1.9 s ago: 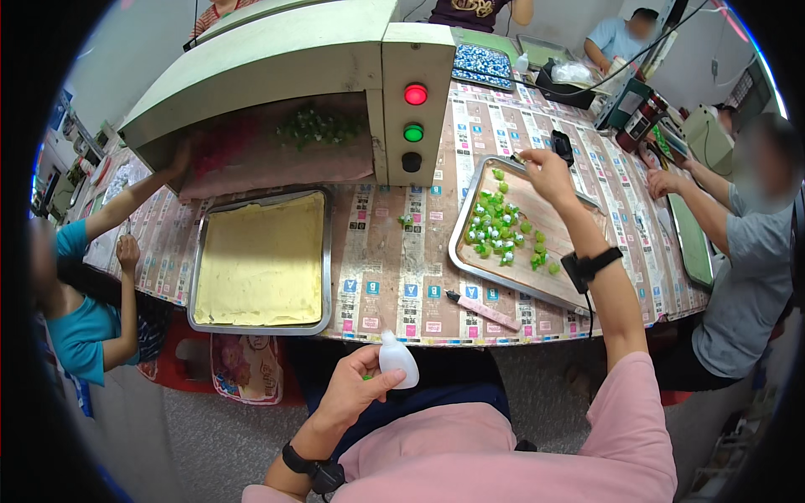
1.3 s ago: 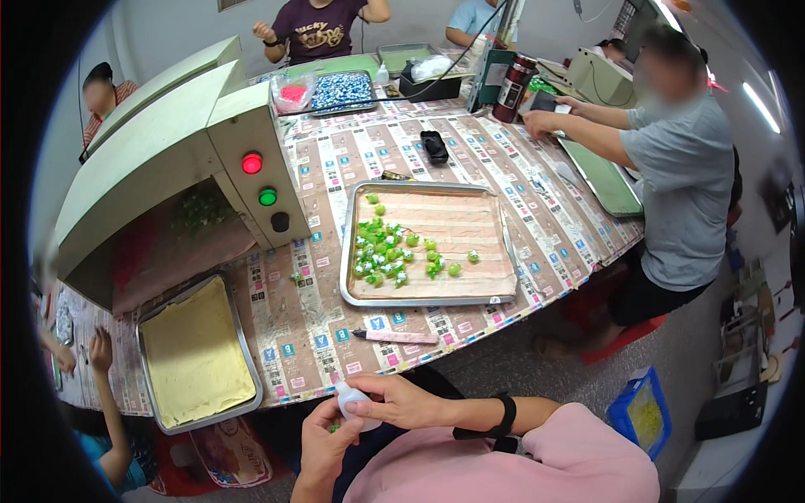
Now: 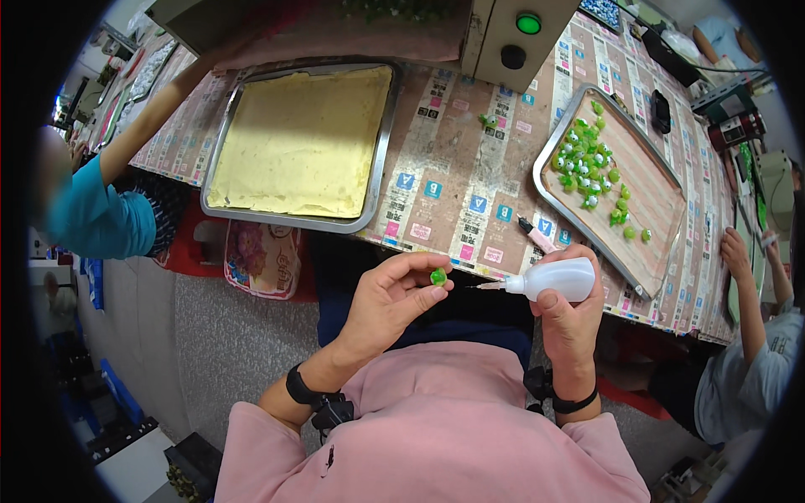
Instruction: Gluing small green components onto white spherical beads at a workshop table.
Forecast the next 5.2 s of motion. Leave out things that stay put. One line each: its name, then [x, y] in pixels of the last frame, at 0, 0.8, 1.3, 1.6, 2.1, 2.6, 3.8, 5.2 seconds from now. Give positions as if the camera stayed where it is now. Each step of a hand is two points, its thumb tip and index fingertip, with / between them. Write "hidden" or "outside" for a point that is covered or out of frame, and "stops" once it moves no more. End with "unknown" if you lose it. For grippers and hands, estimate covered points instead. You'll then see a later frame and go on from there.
white plastic glue bottle: [556, 280] [544, 289] [545, 278] [539, 276] [543, 276] [546, 275] [542, 283] [532, 283]
small green and white bead toy: [438, 277] [435, 282] [434, 286] [430, 284] [423, 285] [424, 282] [419, 289] [414, 292]
right hand: [537, 297]/[558, 257] [521, 304]/[544, 268] [535, 287]/[541, 257] [533, 280]/[535, 256] [541, 281]/[538, 256] [545, 279]/[544, 253] [529, 295]/[541, 263] [526, 286]/[529, 264]

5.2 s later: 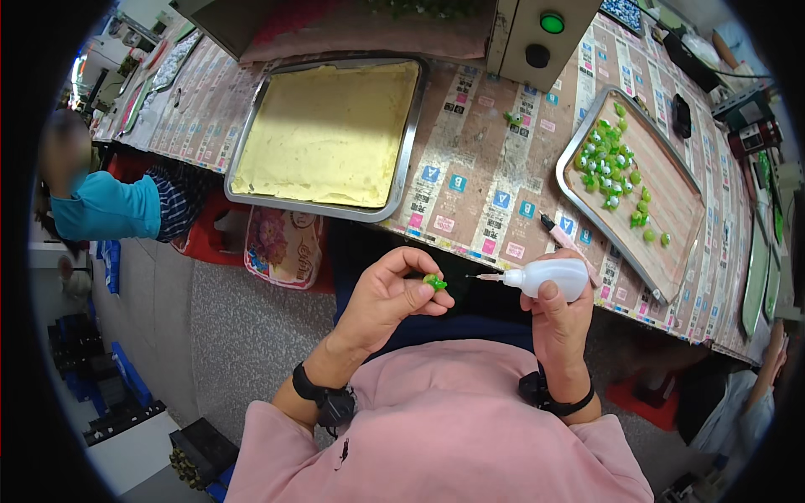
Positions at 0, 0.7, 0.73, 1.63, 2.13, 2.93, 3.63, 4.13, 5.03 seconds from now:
white plastic glue bottle: [552, 279] [557, 283] [558, 282] [557, 282] [560, 281] [527, 225] [503, 200] stops
small green and white bead toy: [435, 283] [439, 275] [439, 274] [431, 272] [431, 265] [413, 265] [423, 275] [453, 291] [454, 307]
left hand: [431, 285]/[434, 268] [437, 289]/[441, 261] [437, 289]/[441, 261] [438, 283]/[438, 261] [438, 275]/[438, 254] [424, 279]/[413, 256] [429, 288]/[425, 263] [459, 305]/[452, 281] [460, 323]/[452, 301]
right hand: [547, 281]/[550, 261] [548, 290]/[554, 263] [549, 290]/[554, 263] [550, 291]/[555, 262] [556, 288]/[559, 262] [505, 232]/[521, 213] [499, 208]/[522, 184] [467, 303]/[470, 293] [466, 314]/[470, 315]

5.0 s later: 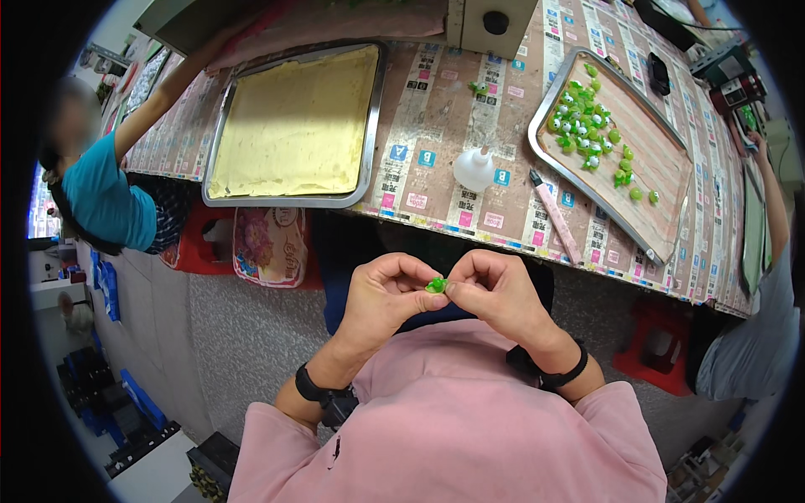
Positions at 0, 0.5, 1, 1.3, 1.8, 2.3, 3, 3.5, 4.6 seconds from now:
small green and white bead toy: [436, 285] [433, 281] [435, 277] [436, 272] [441, 269] [441, 266] [440, 262] [435, 263] [409, 258]
left hand: [444, 301]/[434, 279] [437, 295]/[433, 271] [433, 288]/[439, 261] [434, 288]/[429, 263] [436, 287]/[428, 269] [430, 273]/[430, 259] [431, 268]/[428, 259] [426, 269]/[423, 261] [398, 261]/[405, 251]
right hand: [449, 292]/[454, 293] [449, 290]/[452, 288] [451, 283]/[450, 269] [450, 283]/[442, 267] [447, 291]/[446, 271] [446, 286]/[443, 268] [446, 279]/[444, 259] [443, 279]/[440, 261] [470, 183]/[481, 145]

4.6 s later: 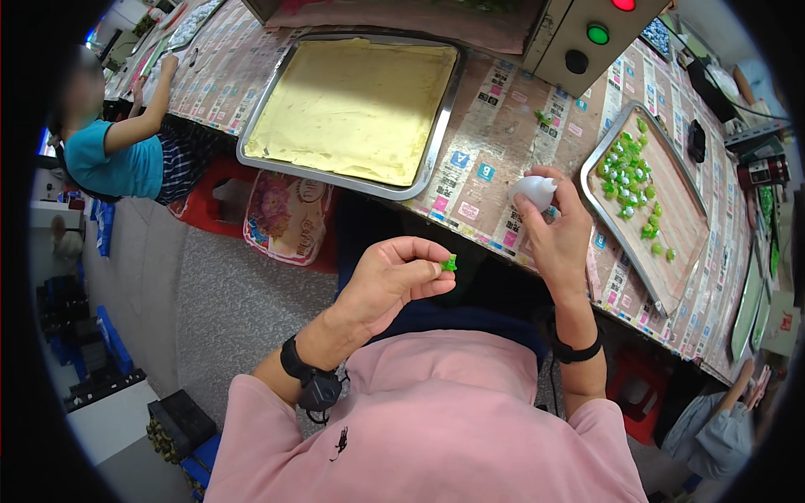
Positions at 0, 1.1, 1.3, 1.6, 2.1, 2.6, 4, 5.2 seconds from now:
white plastic glue bottle: [532, 194] [525, 309] [520, 309] [519, 309] [517, 308] [515, 309] [535, 189] [537, 188]
right hand: [518, 205]/[536, 172] [497, 323]/[526, 292] [492, 323]/[522, 292] [492, 321]/[521, 293] [492, 318]/[521, 291] [493, 318]/[518, 293] [529, 200]/[546, 178] [479, 294]/[487, 281]

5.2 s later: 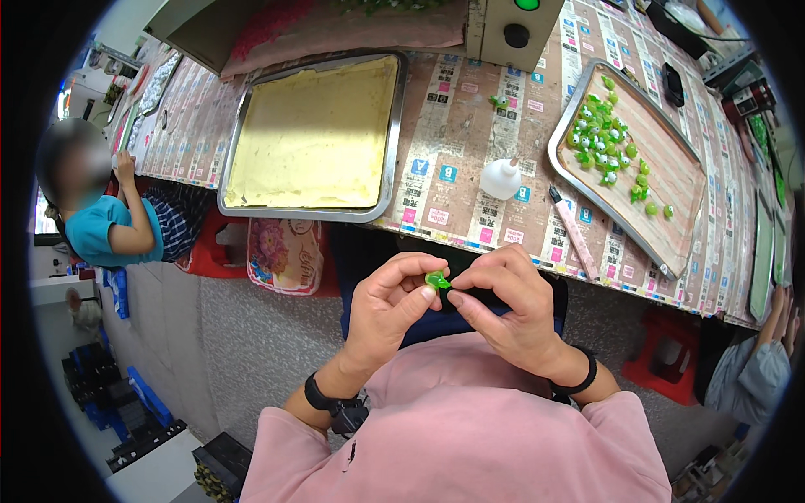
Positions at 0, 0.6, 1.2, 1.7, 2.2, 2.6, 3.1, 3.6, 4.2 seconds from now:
small green and white bead toy: [438, 280] [443, 285] [447, 282] [449, 283] [450, 280] [451, 285] [453, 285] [460, 297] [653, 227]
left hand: [432, 291]/[440, 262] [440, 295]/[448, 266] [443, 292]/[452, 265] [440, 290]/[447, 264] [440, 292]/[437, 271] [443, 295]/[442, 283] [440, 291]/[443, 272] [454, 305]/[453, 285] [359, 156]/[366, 143]

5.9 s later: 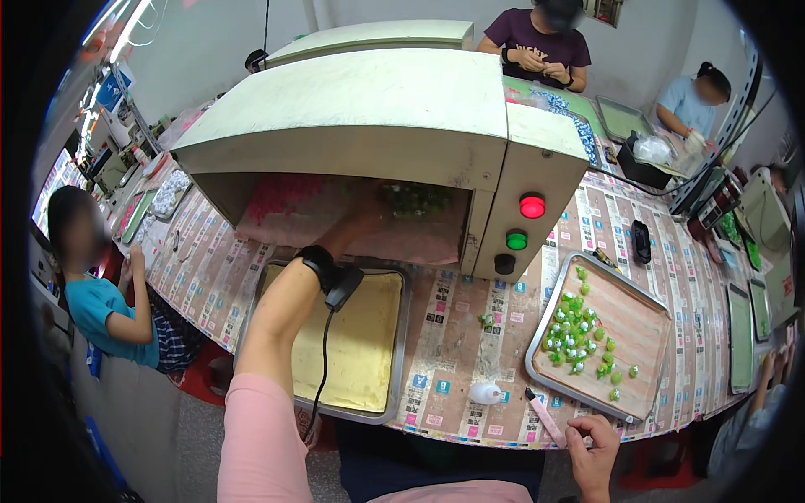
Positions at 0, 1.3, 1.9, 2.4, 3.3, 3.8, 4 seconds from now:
small green and white bead toy: hidden [440, 458] [460, 463] [461, 463] stops
left hand: [387, 203]/[397, 190] [443, 467]/[440, 442] [454, 472]/[462, 452] [454, 468]/[465, 450] [458, 463]/[473, 450] [459, 469]/[474, 452] [460, 471]/[473, 455]
right hand: [571, 432]/[573, 426] [464, 467]/[464, 454] [474, 465]/[473, 458] [474, 465]/[475, 460] [482, 466]/[481, 459] [477, 470]/[481, 465] [476, 473]/[481, 466]

